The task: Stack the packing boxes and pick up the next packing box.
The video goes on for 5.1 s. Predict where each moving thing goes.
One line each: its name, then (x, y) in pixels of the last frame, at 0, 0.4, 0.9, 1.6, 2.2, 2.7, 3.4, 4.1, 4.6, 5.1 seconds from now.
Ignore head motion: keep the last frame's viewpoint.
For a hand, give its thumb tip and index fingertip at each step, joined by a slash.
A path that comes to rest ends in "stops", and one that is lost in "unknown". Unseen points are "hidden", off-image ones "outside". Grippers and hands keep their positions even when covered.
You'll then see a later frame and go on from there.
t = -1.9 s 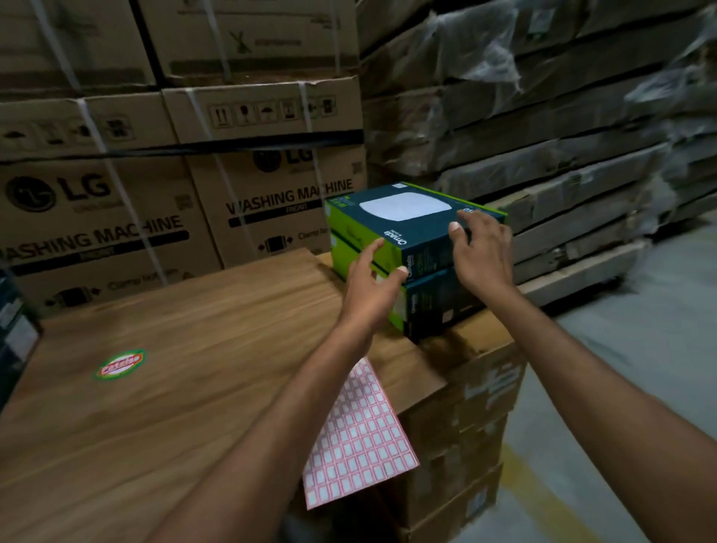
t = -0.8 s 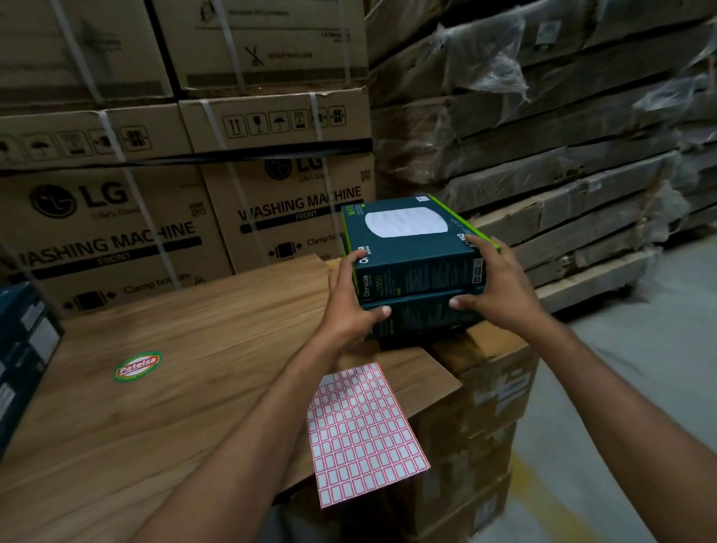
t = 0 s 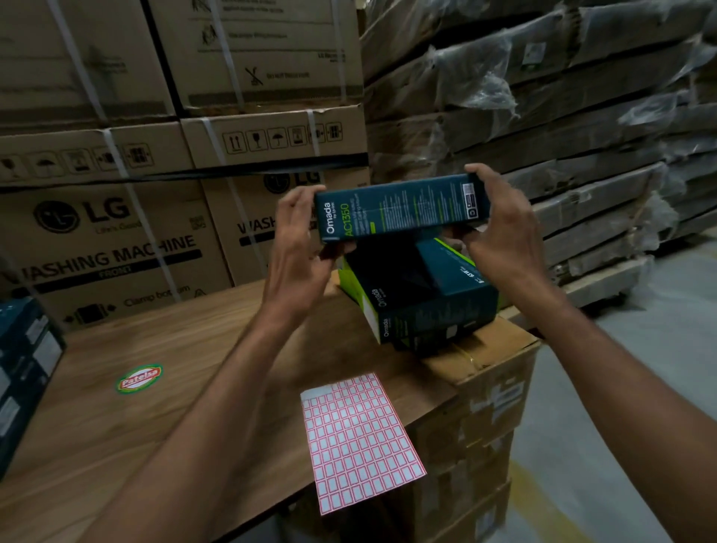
teal Omada AC1350 box: (401, 209) (248, 216) outside outside outside outside outside outside outside outside
left hand: (340, 245)/(316, 189) (161, 251)/(101, 146) outside outside outside outside outside outside outside outside
right hand: (448, 234)/(470, 172) (325, 241)/(347, 154) (113, 342)/(107, 219) outside outside outside outside/(12, 220) (17, 259)/(33, 227) outside (94, 391)/(145, 304)

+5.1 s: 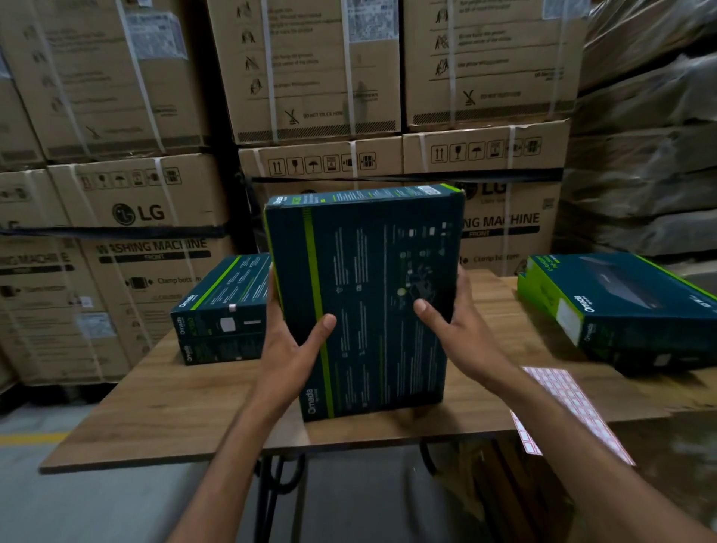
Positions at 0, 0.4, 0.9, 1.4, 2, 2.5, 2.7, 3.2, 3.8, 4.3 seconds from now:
teal Omada AC1350 box: (367, 302) (367, 293) (368, 290) (380, 331) (389, 378) (385, 379) stops
left hand: (336, 316)/(275, 263) (332, 353)/(282, 300) (301, 346)/(285, 314) (316, 329)/(314, 320) (319, 374)/(321, 364) (363, 446)/(360, 416) (362, 439)/(357, 417) stops
right hand: (413, 303)/(438, 258) (421, 347)/(442, 301) (455, 357)/(437, 315) (449, 356)/(444, 325) (460, 400)/(444, 357) (417, 444)/(415, 408) (417, 439)/(416, 407) (426, 447)/(425, 411) (413, 444)/(414, 410) (418, 438)/(419, 408)

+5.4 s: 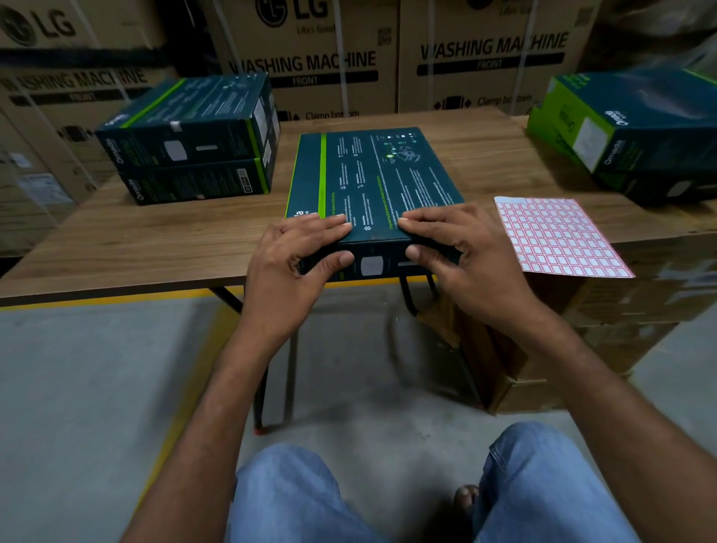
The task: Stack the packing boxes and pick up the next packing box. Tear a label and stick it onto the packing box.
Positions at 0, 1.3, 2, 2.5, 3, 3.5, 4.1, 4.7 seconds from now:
sheet of red-bordered labels: (558, 236) (546, 236) (545, 239) (544, 239) (544, 266) (466, 331) (426, 305) (442, 315)
left hand: (348, 255)/(344, 223) (522, 223)/(521, 214) (548, 233)/(531, 228) (539, 230)/(516, 219) (549, 275)/(539, 238) (459, 230)/(419, 190) (442, 228)/(424, 210) (458, 244)/(460, 229)
right hand: (410, 251)/(405, 219) (592, 233)/(588, 211) (593, 283)/(578, 244) (584, 280)/(571, 265) (606, 233)/(614, 223) (517, 258)/(525, 224) (474, 229)/(469, 211) (484, 226)/(472, 218)

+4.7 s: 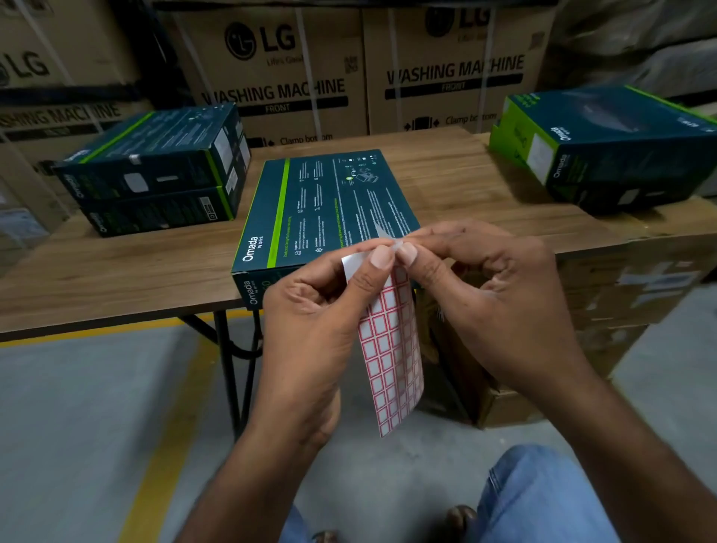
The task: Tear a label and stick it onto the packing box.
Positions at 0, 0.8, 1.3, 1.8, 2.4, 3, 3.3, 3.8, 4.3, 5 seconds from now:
sheet of red-bordered labels: (388, 336) (423, 334) (436, 336) (462, 313) (519, 250) (531, 224) (537, 222) (545, 210) stops
small red-bordered label: hidden hidden (447, 261) (458, 248) (541, 198) (558, 185) (536, 187) (522, 179) (527, 173) (516, 161)
left hand: (386, 266)/(391, 251) (414, 262)/(416, 249) (420, 251)/(421, 238) (444, 272)/(421, 225) (477, 208)/(459, 182) (474, 201)/(469, 182) (475, 195)/(472, 180) (511, 197)/(509, 172) (517, 189)/(518, 175) (510, 162)/(506, 158)
right hand: (411, 248)/(401, 241) (437, 241)/(430, 233) (456, 230)/(453, 243) (478, 221)/(470, 230) (573, 180)/(553, 184) (576, 167)/(566, 176) (550, 171)/(543, 178) (534, 169)/(529, 176) (532, 174)/(528, 177) (539, 178)/(530, 155)

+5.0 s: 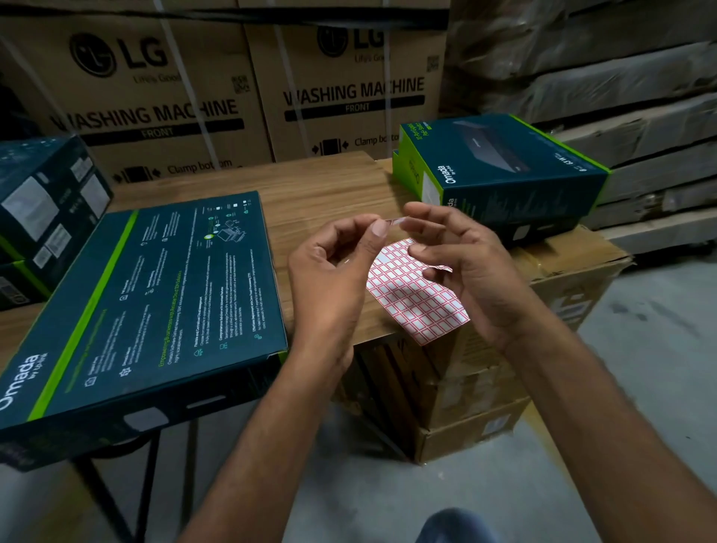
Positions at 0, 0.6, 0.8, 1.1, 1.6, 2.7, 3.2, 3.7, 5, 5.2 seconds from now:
sheet of red-bordered labels: (414, 291) (414, 291) (414, 291) (414, 291) (407, 297) (413, 295) (417, 297) (426, 301) (421, 306) (416, 307)
small red-bordered label: (388, 224) (364, 226) (360, 235) (340, 236) (332, 250) hidden hidden hidden hidden hidden
small red-bordered label: hidden (424, 225) (410, 232) (383, 243) (371, 250) (367, 251) (368, 251) (375, 259) stops
left hand: (380, 228)/(375, 222) (366, 225)/(360, 226) (356, 235)/(352, 234) (363, 247)/(340, 237) (359, 269)/(335, 248) (363, 277)/(320, 250) (357, 260)/(312, 229) (358, 256)/(321, 229) (359, 274)/(314, 232) (371, 285)/(316, 230)
right hand: (416, 242)/(405, 215) (425, 230)/(419, 231) (417, 231)/(407, 233) (382, 238)/(388, 246) (376, 249)/(374, 253) (367, 245)/(370, 251) (374, 249)/(374, 259) (374, 252)/(379, 260) (376, 256)/(385, 240) (378, 257)/(388, 246)

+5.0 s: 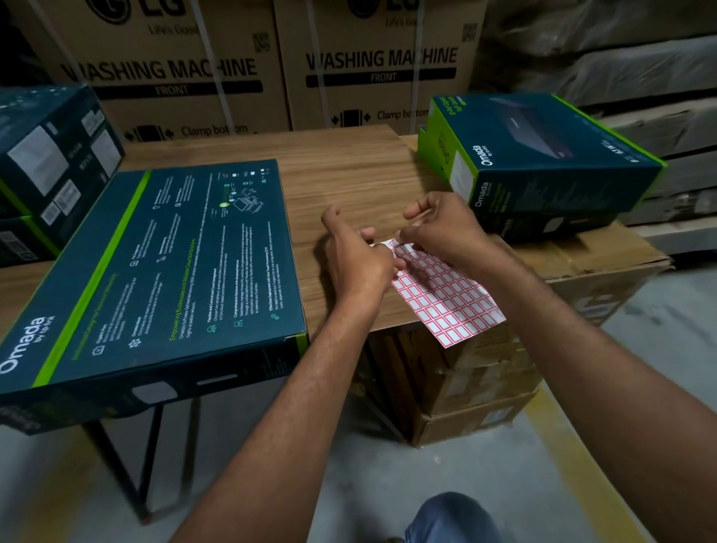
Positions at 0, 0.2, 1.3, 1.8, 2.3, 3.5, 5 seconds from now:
small red-bordered label: hidden hidden hidden hidden hidden (163, 346) (134, 376)
left hand: (379, 255)/(334, 207) (391, 268)/(337, 205) (387, 266)/(341, 202) (394, 268)/(341, 201) (382, 245)/(348, 194) (87, 354)/(164, 344) (113, 364)/(130, 363)
right hand: (397, 238)/(409, 221) (400, 240)/(411, 228) (393, 240)/(400, 232) (402, 237)/(404, 229) (431, 254)/(419, 237) (194, 337)/(188, 337) (223, 369)/(214, 332)

